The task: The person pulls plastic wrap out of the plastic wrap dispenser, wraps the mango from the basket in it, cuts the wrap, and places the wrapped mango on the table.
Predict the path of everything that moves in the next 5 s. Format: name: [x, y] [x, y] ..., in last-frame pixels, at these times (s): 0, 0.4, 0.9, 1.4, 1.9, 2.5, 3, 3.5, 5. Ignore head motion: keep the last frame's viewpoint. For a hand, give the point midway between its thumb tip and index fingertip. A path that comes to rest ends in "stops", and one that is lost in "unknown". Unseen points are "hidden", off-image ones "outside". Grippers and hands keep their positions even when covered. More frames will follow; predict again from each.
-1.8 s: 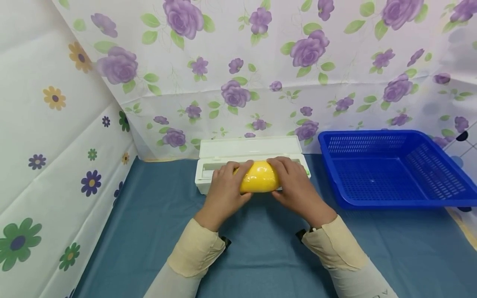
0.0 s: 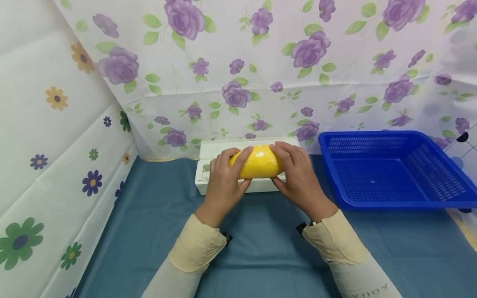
yellow mango: [258, 162] [258, 157] [258, 153] [258, 149] [259, 147] [259, 145] [259, 143] [261, 144] [272, 205]
left hand: [249, 163] [249, 158] [249, 155] [249, 152] [249, 150] [248, 148] [249, 146] [249, 148] [258, 207]
right hand: [268, 162] [268, 157] [269, 154] [270, 150] [271, 148] [272, 146] [274, 145] [276, 147] [282, 207]

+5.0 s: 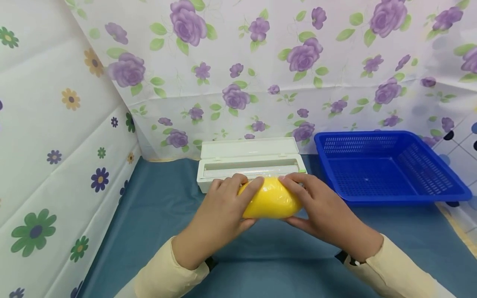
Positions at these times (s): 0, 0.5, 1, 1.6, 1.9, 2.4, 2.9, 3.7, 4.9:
yellow mango: [270, 198] [270, 219] [268, 228] [266, 228] [266, 227] [261, 226] [259, 221] [261, 213] [261, 204]
clear plastic wrap sheet: [267, 180] [264, 197] [259, 201] [257, 195] [256, 195] [256, 197] [255, 198] [256, 191] [260, 196]
left hand: [257, 199] [258, 220] [256, 227] [254, 226] [254, 225] [253, 223] [251, 222] [255, 214] [253, 205]
right hand: [280, 199] [277, 218] [273, 226] [270, 224] [266, 222] [257, 221] [256, 220] [254, 212] [259, 203]

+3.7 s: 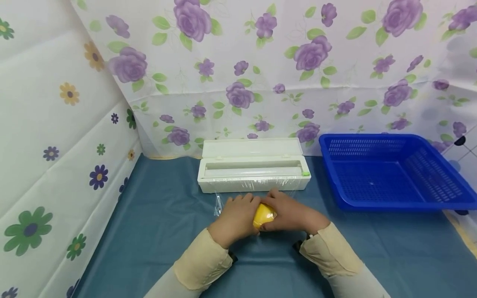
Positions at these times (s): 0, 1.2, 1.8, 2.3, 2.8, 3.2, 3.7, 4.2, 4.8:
yellow mango: [263, 215] [263, 206] [262, 200] [260, 196] [260, 193] [260, 190] [260, 189] [258, 186] [256, 183]
left hand: [256, 216] [254, 207] [254, 199] [251, 196] [252, 191] [251, 186] [252, 189] [251, 186] [249, 181]
right hand: [255, 214] [261, 205] [262, 197] [260, 194] [261, 188] [260, 185] [262, 180] [254, 187] [256, 184]

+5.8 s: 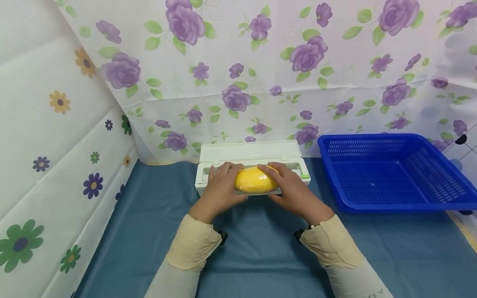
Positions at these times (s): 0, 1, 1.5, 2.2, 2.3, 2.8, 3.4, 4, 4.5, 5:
yellow mango: [256, 180] [256, 173] [256, 166] [257, 163] stops
clear plastic wrap sheet: [256, 180] [256, 173] [256, 166] [257, 163] stops
left hand: [244, 181] [241, 174] [240, 167] [240, 165] stops
right hand: [261, 180] [266, 172] [268, 165] [269, 163] stops

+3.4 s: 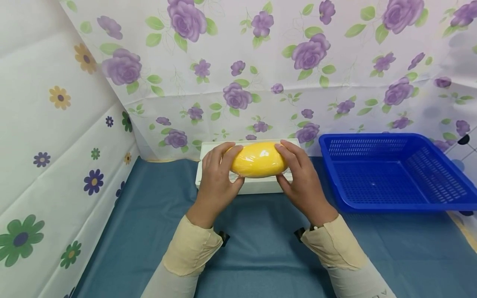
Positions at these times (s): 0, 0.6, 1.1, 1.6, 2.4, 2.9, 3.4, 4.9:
yellow mango: [259, 160] [258, 159] [259, 159] [259, 159] [259, 160] [260, 160] [261, 162] [262, 188]
clear plastic wrap sheet: [259, 160] [258, 159] [259, 159] [259, 159] [259, 160] [260, 160] [261, 162] [262, 188]
left hand: [240, 162] [240, 161] [240, 161] [240, 161] [240, 162] [239, 163] [239, 164] [244, 192]

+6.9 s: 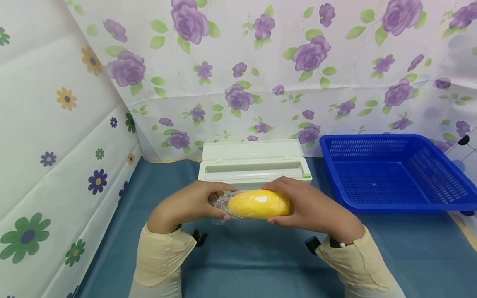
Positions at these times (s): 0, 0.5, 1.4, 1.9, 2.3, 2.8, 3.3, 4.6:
yellow mango: [259, 204] [264, 202] [262, 200] [256, 200] [253, 198] [259, 196] [258, 195] [259, 179]
clear plastic wrap sheet: [252, 204] [262, 202] [262, 200] [256, 200] [253, 198] [259, 196] [258, 195] [259, 179]
left hand: [232, 202] [254, 204] [258, 203] [258, 198] [256, 196] [252, 195] [251, 195] [245, 178]
right hand: [261, 204] [259, 201] [257, 196] [253, 202] [254, 199] [257, 196] [256, 194] [269, 180]

